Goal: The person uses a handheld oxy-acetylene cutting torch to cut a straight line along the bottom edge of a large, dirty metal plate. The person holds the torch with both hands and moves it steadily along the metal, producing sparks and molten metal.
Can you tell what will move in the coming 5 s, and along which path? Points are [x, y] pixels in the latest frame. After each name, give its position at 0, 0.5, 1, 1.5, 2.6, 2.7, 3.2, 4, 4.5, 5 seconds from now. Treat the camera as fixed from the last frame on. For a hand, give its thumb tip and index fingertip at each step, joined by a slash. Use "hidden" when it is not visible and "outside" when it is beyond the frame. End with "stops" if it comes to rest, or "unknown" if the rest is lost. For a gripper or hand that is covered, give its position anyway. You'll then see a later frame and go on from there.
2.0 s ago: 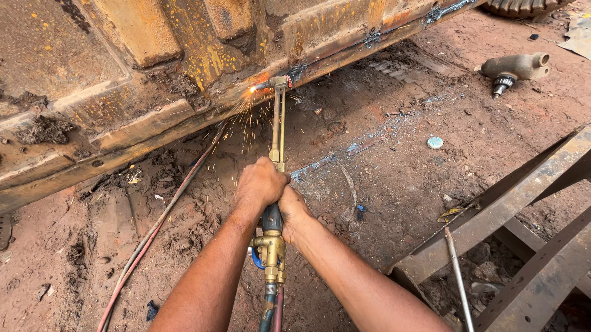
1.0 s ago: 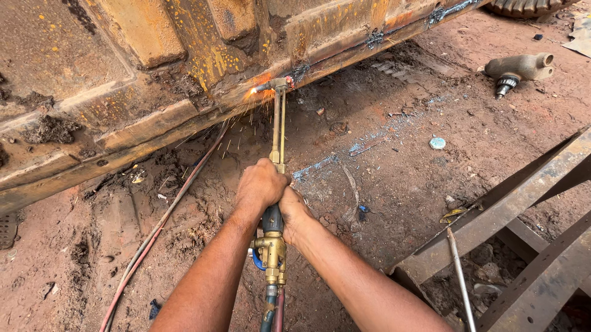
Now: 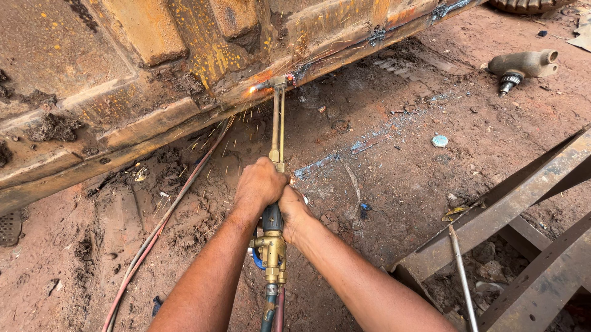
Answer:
right hand: [271, 180]/[262, 188] [270, 180]/[262, 188] [270, 182]/[260, 188] [269, 181]/[259, 188] [267, 184]/[258, 193] [267, 185]/[258, 193] [267, 184]/[257, 192] [264, 185]/[254, 194] stops

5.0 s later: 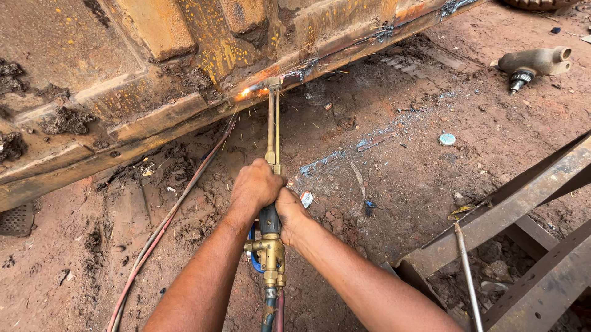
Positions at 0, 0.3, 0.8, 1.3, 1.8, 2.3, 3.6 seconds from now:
left hand: [283, 178]/[265, 174] [284, 177]/[263, 174] [281, 178]/[262, 175] [281, 178]/[260, 174] [280, 180]/[261, 178] [279, 179]/[258, 176] [268, 165]/[238, 158]

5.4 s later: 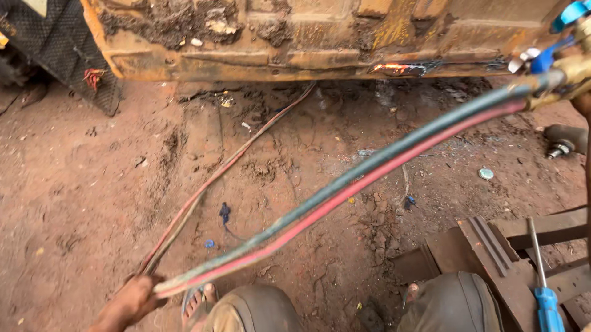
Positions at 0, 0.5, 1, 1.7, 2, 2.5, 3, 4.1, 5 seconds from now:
brass cutting torch: [574, 66] [425, 90] [447, 77] [390, 112] [392, 108] [394, 111] [396, 112] [393, 120] [400, 114]
red and green twin gas hose: [268, 242] [202, 206] [132, 167] [310, 7] stops
right hand: outside/[589, 39] [419, 79]/[415, 77] [433, 66]/[428, 55] [375, 116]/[380, 113] [379, 119]/[375, 114] [381, 118]/[376, 119] [385, 118]/[381, 121] [380, 121]/[377, 122] [386, 121]/[383, 123]

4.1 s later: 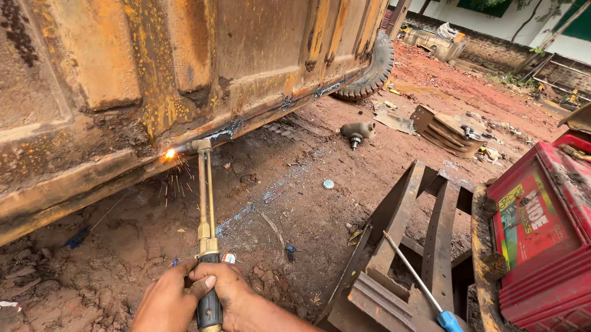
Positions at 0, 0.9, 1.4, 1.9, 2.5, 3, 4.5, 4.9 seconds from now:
left hand: [210, 280]/[193, 262] [213, 272]/[202, 261] [213, 272]/[203, 264] [212, 271]/[202, 264] [213, 271]/[202, 267] [212, 272]/[201, 268] [207, 276]/[198, 275] [209, 274]/[197, 272]

